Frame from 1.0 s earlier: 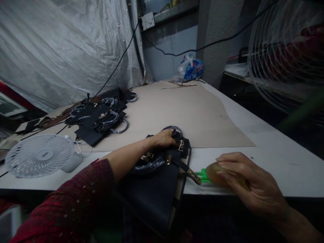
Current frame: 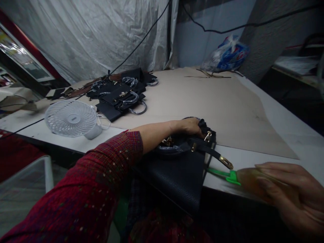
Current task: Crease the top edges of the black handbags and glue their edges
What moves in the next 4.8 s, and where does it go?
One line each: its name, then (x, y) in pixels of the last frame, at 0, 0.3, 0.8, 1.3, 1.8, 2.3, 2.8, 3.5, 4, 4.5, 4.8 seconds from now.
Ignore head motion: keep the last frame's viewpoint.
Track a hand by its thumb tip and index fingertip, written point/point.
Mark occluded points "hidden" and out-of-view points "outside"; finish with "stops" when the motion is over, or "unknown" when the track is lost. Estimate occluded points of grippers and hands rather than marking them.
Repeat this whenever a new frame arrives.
black handbag: (177, 165) (176, 165) (174, 164) (175, 165) (173, 165) (174, 165) (172, 165) (206, 141) (211, 164) (210, 171) (209, 172)
glue bottle with green nozzle: (256, 182) (257, 187) (252, 184) (253, 193) (253, 197) (253, 207) (267, 210) (292, 177) (283, 184) (299, 179) (298, 173)
left hand: (205, 139)/(202, 136) (205, 140)/(203, 137) (205, 139)/(203, 136) (206, 139)/(202, 137) (205, 139)/(202, 137) (207, 138)/(205, 136) (204, 137)/(203, 135) (230, 106)/(223, 106) (227, 138)/(229, 137) (226, 144)/(225, 146) (224, 143)/(221, 145)
right hand: (259, 181)/(258, 175) (263, 187)/(262, 180) (258, 186)/(259, 178) (261, 193)/(256, 184) (266, 201)/(260, 191) (274, 213)/(266, 202) (271, 211)/(265, 202) (287, 176)/(297, 164) (282, 189)/(284, 174) (299, 180)/(294, 172) (301, 172)/(294, 169)

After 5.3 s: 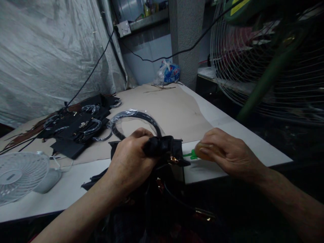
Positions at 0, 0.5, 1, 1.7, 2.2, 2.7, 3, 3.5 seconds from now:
glue bottle with green nozzle: (205, 151) (202, 151) (204, 154) (207, 151) (205, 159) (209, 154) (211, 165) (211, 167)
right hand: (204, 150)/(202, 150) (201, 153)/(198, 151) (201, 152)/(199, 152) (205, 148)/(204, 148) (206, 157)/(202, 154) (209, 154)/(207, 150) (211, 163)/(207, 160) (211, 164)/(209, 162)

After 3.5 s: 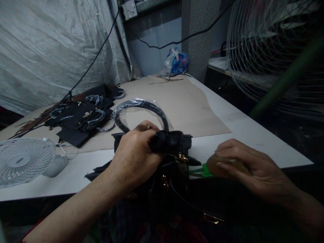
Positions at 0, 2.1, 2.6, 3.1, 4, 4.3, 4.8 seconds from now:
black handbag: (153, 175) hidden hidden (121, 119) (162, 152) (160, 160) (156, 162)
glue bottle with green nozzle: (220, 166) hidden hidden (210, 147) (224, 156) (225, 160) (224, 162)

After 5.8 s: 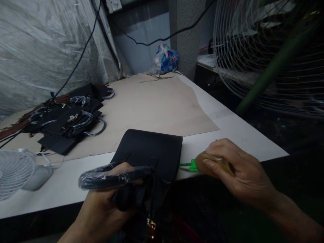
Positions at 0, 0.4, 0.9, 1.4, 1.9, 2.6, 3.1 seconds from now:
glue bottle with green nozzle: (209, 164) (210, 167) (211, 166) (207, 167) (212, 166) (210, 176) (211, 180)
right hand: (211, 160)/(208, 156) (211, 162)/(209, 161) (214, 163)/(210, 160) (208, 162)/(206, 160) (213, 161)/(211, 156) (212, 171)/(209, 167) (214, 177)/(209, 171)

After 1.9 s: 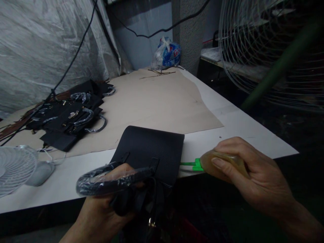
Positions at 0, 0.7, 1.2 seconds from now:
glue bottle with green nozzle: (217, 165) (215, 176) (215, 180)
right hand: (218, 160)/(215, 155) (217, 171)/(213, 166) (218, 176)/(213, 171)

